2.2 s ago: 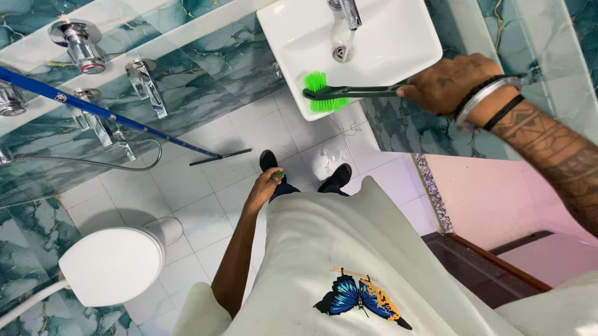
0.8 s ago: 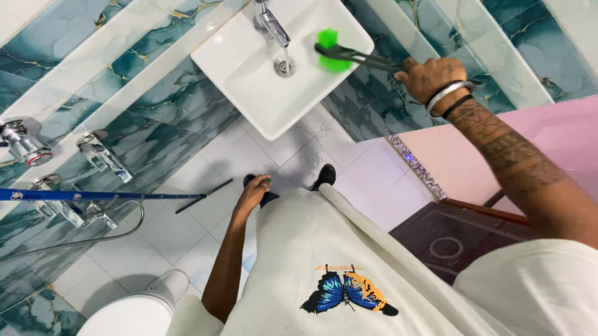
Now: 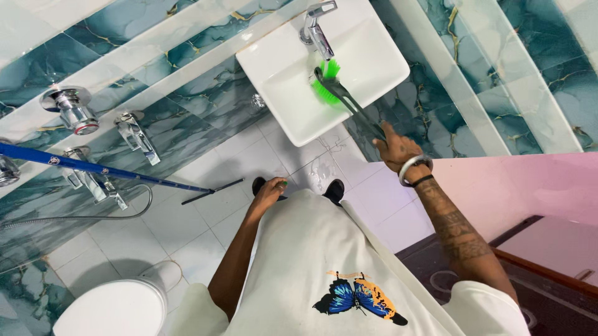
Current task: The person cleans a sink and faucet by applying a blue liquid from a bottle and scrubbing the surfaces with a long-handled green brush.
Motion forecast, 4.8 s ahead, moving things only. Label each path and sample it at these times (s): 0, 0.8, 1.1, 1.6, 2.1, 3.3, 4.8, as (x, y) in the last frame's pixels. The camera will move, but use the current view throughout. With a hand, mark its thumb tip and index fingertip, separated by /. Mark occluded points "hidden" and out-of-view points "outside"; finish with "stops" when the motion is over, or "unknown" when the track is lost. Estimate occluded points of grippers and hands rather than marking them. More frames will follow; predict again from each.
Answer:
long-handled green scrub brush: (349, 103) (317, 91) (327, 81) (368, 105) (390, 98) (368, 72) (338, 91)
left hand: (283, 184)/(285, 181) (275, 180)/(276, 175) (285, 183)/(286, 178) (292, 185)/(294, 180) (291, 186)/(295, 181) (281, 191)/(284, 188) (292, 176)/(294, 170)
right hand: (376, 144)/(385, 128) (341, 141)/(345, 115) (346, 131)/(350, 108) (402, 149)/(398, 124) (404, 149)/(416, 128) (379, 118)/(387, 97) (353, 149)/(362, 116)

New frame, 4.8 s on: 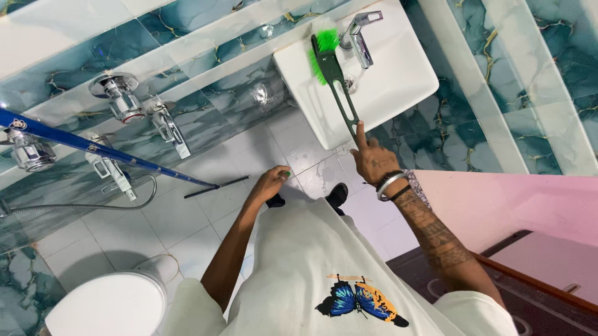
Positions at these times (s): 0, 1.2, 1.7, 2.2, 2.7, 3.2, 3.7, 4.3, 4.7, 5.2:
long-handled green scrub brush: (341, 93) (352, 119) (388, 128) (386, 126) (400, 125) (368, 100) (369, 87) (380, 79) (389, 70) (407, 84)
chrome faucet lever: (367, 19) (367, 19) (367, 19) (367, 19) (367, 19) (367, 19) (367, 19) (367, 19) (368, 16) (358, 35)
left hand: (286, 175)/(288, 169) (343, 152)/(344, 142) (349, 163)/(346, 155) (380, 150)/(390, 126) (414, 146)/(411, 138) (387, 127)/(378, 121) (383, 124)/(369, 114) (379, 122)/(379, 117) (383, 29)/outside (371, 58)/(362, 56)
right hand: (352, 153)/(363, 121) (362, 167)/(369, 138) (412, 167)/(413, 131) (420, 162)/(411, 141) (435, 158)/(432, 144) (376, 128)/(372, 137) (386, 113)/(374, 128) (366, 122)/(364, 132) (399, 103)/(387, 116) (423, 116)/(408, 122)

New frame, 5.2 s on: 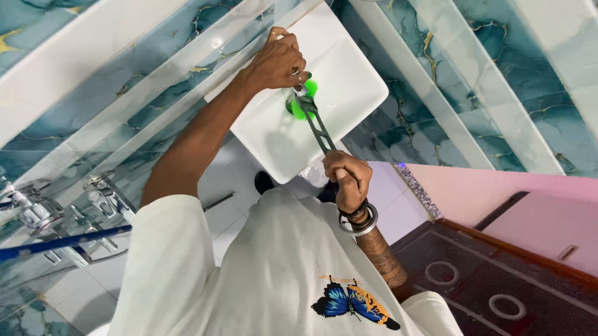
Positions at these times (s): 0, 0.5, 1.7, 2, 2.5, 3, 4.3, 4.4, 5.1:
long-handled green scrub brush: (320, 133) (317, 180) (339, 165) (373, 169) (367, 141) (366, 149) (363, 89) (375, 97) (369, 109)
chrome faucet lever: (283, 54) (285, 79) stops
left hand: (302, 78)/(292, 77) (335, 181)/(337, 187) (351, 170)/(352, 175) (376, 153)/(384, 165) (390, 152)/(384, 147) (384, 154)/(370, 156) (388, 110)/(372, 113) (402, 124)/(385, 125) (394, 134)/(377, 134)
right hand: (340, 172)/(330, 173) (366, 237)/(358, 235) (344, 231)/(346, 229) (389, 239)/(388, 237) (415, 197)/(401, 191) (418, 198)/(411, 185) (384, 163)/(381, 131) (397, 180)/(396, 146) (391, 193)/(396, 166)

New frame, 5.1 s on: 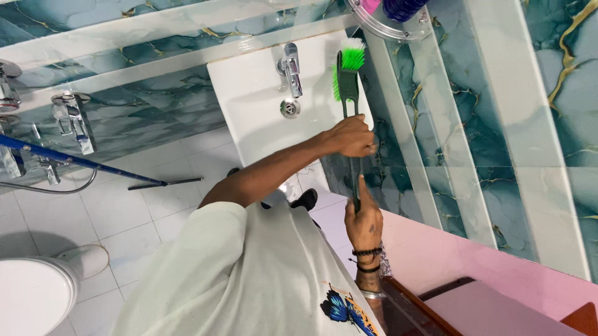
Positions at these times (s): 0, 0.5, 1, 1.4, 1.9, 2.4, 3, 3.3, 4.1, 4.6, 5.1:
long-handled green scrub brush: (351, 117) (335, 97) (309, 172) (281, 120) (278, 125) (272, 122) (249, 133) (262, 154) (272, 157) (279, 154) (266, 162)
left hand: (368, 150)/(353, 146) (355, 126)/(338, 129) (338, 189)/(323, 190) (312, 143)/(298, 148) (307, 151)/(293, 156) (301, 147)/(287, 151) (284, 149)/(275, 158) (299, 166)/(289, 172) (297, 172)/(293, 175) (302, 157)/(289, 163) (283, 152)/(286, 168)
right hand: (351, 199)/(361, 173) (340, 181)/(347, 151) (339, 243)/(344, 213) (299, 194)/(300, 167) (301, 206)/(299, 175) (295, 203)/(292, 171) (297, 205)/(284, 173) (311, 218)/(297, 184) (316, 217)/(314, 189) (318, 212)/(316, 183) (269, 203)/(283, 213)

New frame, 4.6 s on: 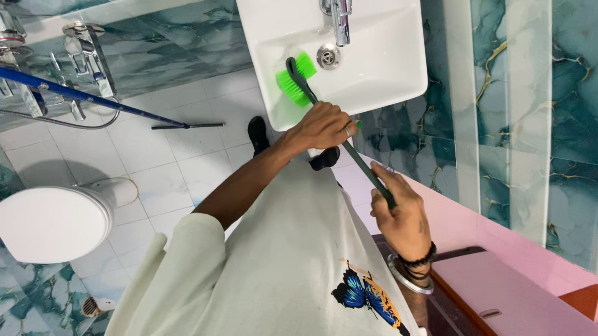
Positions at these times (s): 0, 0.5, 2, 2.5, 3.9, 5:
long-handled green scrub brush: (332, 126) (329, 137) (332, 142) (361, 134) (393, 165) (429, 137)
left hand: (354, 132)/(336, 135) (343, 126)/(339, 143) (332, 133)/(337, 150) (370, 126)/(366, 140) (397, 170)/(397, 161) (427, 141)/(427, 135)
right hand: (373, 197)/(375, 166) (350, 195)/(353, 203) (361, 228)/(378, 226) (375, 205)/(388, 209) (484, 219)/(461, 227) (479, 199)/(452, 203)

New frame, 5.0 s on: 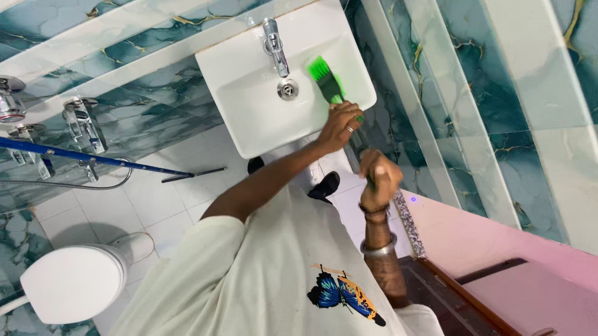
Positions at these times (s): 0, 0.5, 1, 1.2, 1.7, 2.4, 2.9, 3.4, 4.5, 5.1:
long-handled green scrub brush: (346, 118) (312, 136) (282, 139) (291, 136) (321, 135) (325, 135) (328, 111) (329, 91) (318, 130) (312, 115)
left hand: (362, 123)/(364, 118) (327, 136)/(324, 139) (305, 132)/(295, 139) (306, 125)/(301, 135) (339, 155)/(331, 153) (348, 149)/(336, 150) (350, 134)/(338, 136) (353, 121)/(341, 120) (345, 140)/(328, 142) (341, 123)/(341, 121)
right hand: (379, 163)/(370, 175) (366, 176)/(355, 186) (305, 182)/(300, 195) (314, 185)/(303, 193) (317, 214)/(323, 187) (332, 200)/(339, 180) (330, 184)/(336, 163) (331, 169)/(344, 142) (337, 196)/(341, 163) (324, 183)/(329, 161)

